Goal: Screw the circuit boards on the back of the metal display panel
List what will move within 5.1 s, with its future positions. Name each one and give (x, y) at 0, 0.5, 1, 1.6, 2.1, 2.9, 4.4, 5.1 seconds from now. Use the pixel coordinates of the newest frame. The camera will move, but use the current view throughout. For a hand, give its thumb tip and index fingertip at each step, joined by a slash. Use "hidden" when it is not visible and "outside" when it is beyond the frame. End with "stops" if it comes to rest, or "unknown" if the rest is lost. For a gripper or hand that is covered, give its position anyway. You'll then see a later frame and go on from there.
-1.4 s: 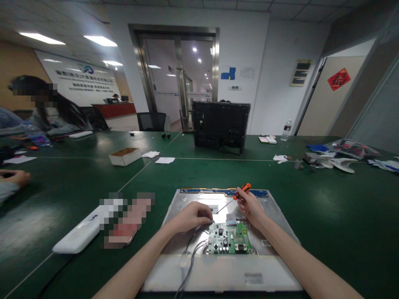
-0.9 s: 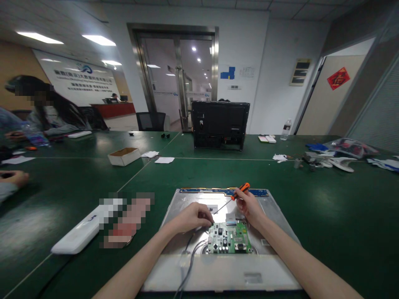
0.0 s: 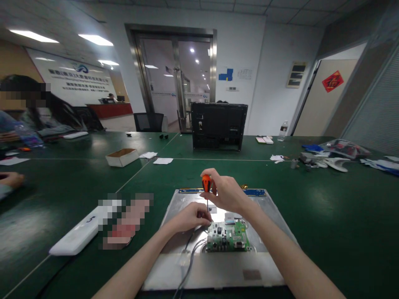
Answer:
orange-handled screwdriver: (206, 189) (210, 196) (210, 197) (210, 197) (210, 199) stops
right hand: (203, 196)/(201, 179) (209, 203)/(206, 193) (208, 204)/(204, 194) (207, 206)/(204, 194) (212, 205)/(207, 197) (209, 203)/(207, 196) (214, 202)/(209, 195) (212, 202)/(209, 196)

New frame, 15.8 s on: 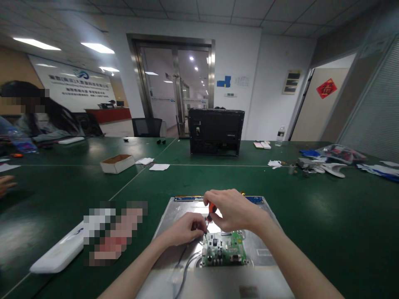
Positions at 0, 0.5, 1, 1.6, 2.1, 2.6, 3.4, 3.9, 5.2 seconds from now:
right hand: (213, 216)/(207, 209) (212, 217)/(207, 210) (212, 217)/(206, 208) (208, 213)/(207, 207) (208, 213)/(209, 208) (207, 212)/(208, 207) (208, 215)/(203, 208) (205, 210)/(208, 207) (205, 212)/(207, 210)

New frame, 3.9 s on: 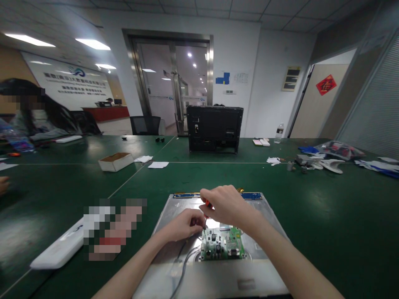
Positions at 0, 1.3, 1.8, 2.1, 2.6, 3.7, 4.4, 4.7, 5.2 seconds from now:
right hand: (203, 206)/(206, 204) (204, 208)/(205, 206) (201, 209)/(206, 206) (203, 212)/(203, 206) (203, 213)/(205, 205) (201, 213)/(206, 206) (203, 208)/(209, 205) (207, 214)/(203, 206) (209, 210)/(207, 205)

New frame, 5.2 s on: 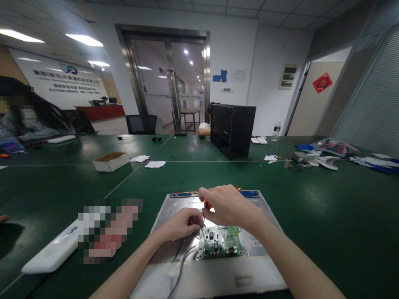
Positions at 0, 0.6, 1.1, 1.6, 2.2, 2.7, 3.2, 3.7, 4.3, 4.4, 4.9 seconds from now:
right hand: (206, 209)/(204, 204) (206, 210)/(204, 205) (202, 209)/(204, 206) (199, 210)/(206, 208) (198, 212)/(206, 207) (199, 209)/(207, 205) (199, 209)/(206, 206) (199, 209)/(205, 205) (203, 208)/(203, 203) stops

